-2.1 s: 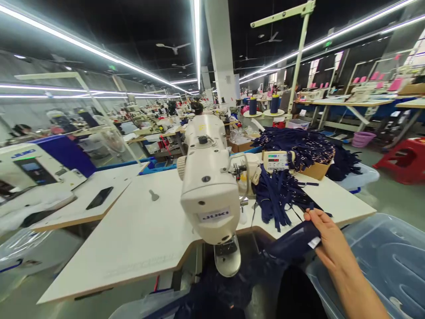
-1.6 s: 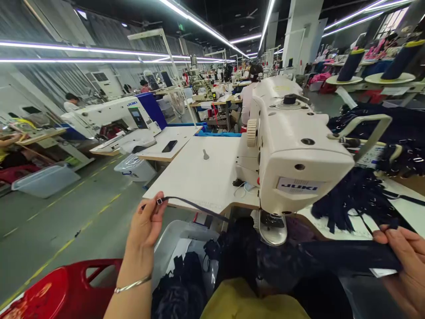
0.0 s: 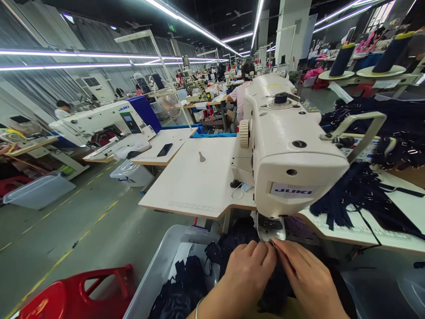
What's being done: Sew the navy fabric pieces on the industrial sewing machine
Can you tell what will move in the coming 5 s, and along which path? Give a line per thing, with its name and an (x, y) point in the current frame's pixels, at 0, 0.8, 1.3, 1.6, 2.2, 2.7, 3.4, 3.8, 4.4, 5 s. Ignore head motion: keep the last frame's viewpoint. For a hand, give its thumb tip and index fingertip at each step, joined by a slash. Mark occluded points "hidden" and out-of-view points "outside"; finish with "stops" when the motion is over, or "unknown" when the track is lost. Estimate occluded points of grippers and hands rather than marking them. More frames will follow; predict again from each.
navy fabric garment with strap: (276, 284) (278, 280) (276, 280) (278, 277) (283, 275) (283, 270) (283, 265) (286, 274) (286, 271) (267, 251)
left hand: (269, 257)/(273, 248) (280, 261)/(281, 256) (274, 263)/(273, 258) (280, 273)/(279, 259) (282, 273)/(285, 271) (284, 272)/(287, 265) (279, 268)/(283, 269) (284, 275)/(286, 267) (285, 274)/(285, 274) (261, 227)/(260, 223)
right hand: (285, 252)/(273, 242) (292, 249)/(285, 241) (285, 267)/(285, 275) (287, 258)/(281, 266) (283, 258)/(276, 257) (286, 258)/(280, 256) (284, 264)/(280, 260) (291, 273)/(291, 277) (294, 272)/(293, 278) (278, 228)/(278, 231)

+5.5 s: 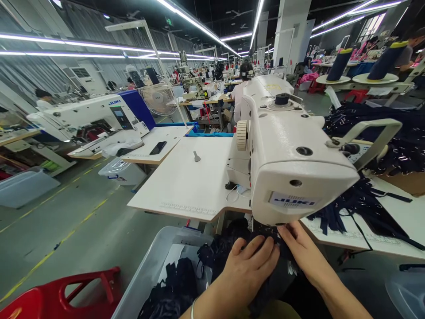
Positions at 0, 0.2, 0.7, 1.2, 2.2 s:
navy fabric garment with strap: (278, 259) (280, 260) (275, 253) (276, 253) (273, 244)
left hand: (268, 264)/(278, 251) (272, 259)/(276, 244) (277, 254)/(273, 234) stops
right hand: (279, 223)/(274, 218) (278, 220)/(277, 225) (277, 216)/(269, 212) (275, 214)/(270, 209) (274, 215)/(270, 214)

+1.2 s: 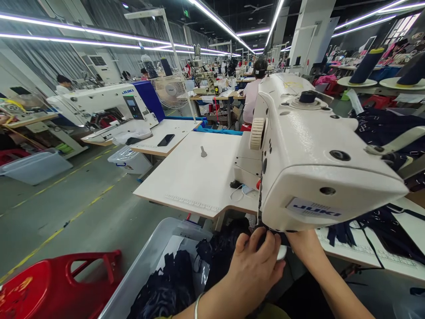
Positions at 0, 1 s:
navy fabric garment with strap: (280, 259) (277, 249)

